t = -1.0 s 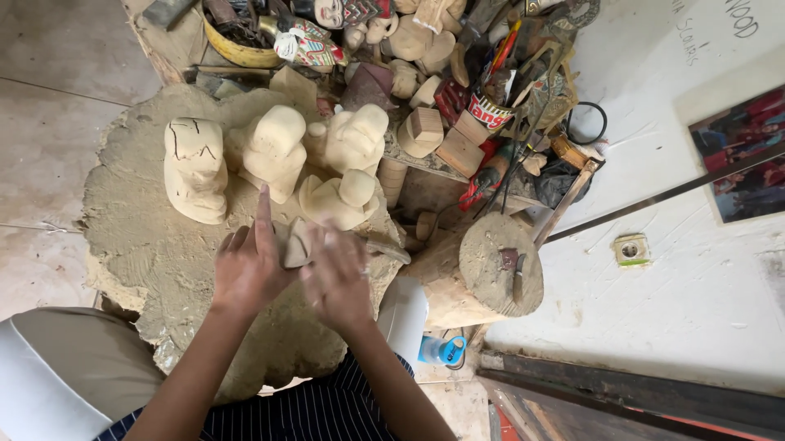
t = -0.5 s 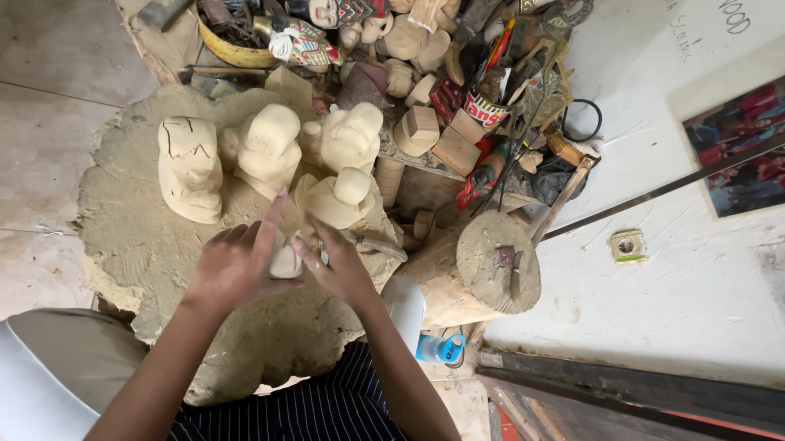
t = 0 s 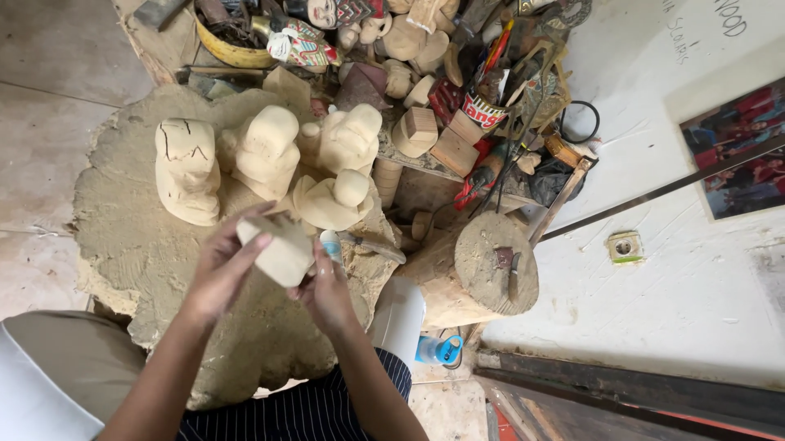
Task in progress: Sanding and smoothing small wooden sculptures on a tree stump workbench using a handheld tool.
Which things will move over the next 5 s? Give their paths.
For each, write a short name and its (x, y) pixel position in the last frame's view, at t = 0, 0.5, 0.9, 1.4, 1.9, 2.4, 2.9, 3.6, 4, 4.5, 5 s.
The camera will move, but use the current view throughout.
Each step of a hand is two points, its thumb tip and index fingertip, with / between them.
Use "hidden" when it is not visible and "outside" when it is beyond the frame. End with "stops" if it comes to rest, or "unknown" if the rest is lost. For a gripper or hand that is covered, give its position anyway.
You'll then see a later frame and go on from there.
small pale wooden carving with ridged edge: (277, 250) (266, 252) (276, 254) (305, 239) (313, 244) (316, 246) (319, 254) (290, 276) (270, 256) (273, 269) (254, 259)
left hand: (267, 237)/(274, 204) (236, 215)/(291, 232) (249, 216)/(272, 220) (276, 227)/(286, 229) (249, 225)/(286, 233) (295, 273)/(309, 259) (309, 283)/(307, 260) (268, 227)/(294, 243) (212, 205)/(251, 225) (227, 211)/(269, 238) (184, 210)/(246, 231)
right hand: (321, 238)/(285, 254) (269, 307)/(258, 255) (329, 239)/(342, 198) (319, 250)/(323, 240) (334, 247)/(328, 237) (329, 255)/(337, 235) (346, 255)/(324, 236) (316, 251)/(290, 285) (276, 282)/(280, 253) (310, 267)/(281, 295) (278, 279)/(289, 236)

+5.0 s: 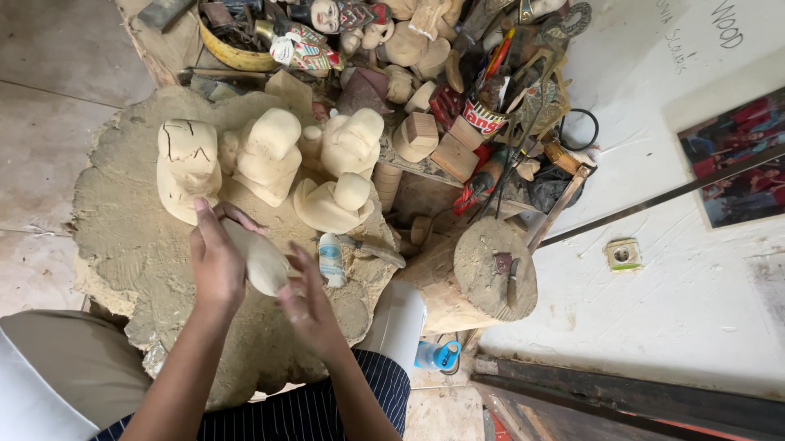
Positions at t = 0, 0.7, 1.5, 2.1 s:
small pale wooden carving with ridged edge: (258, 257) (274, 251) (246, 196) (240, 191)
left hand: (188, 207)/(249, 230) (283, 268)/(275, 243) (238, 257)/(232, 238) (230, 250)/(252, 221)
right hand: (280, 279)/(291, 235) (274, 283)/(284, 266) (258, 227)/(277, 207) (300, 246)/(271, 244)

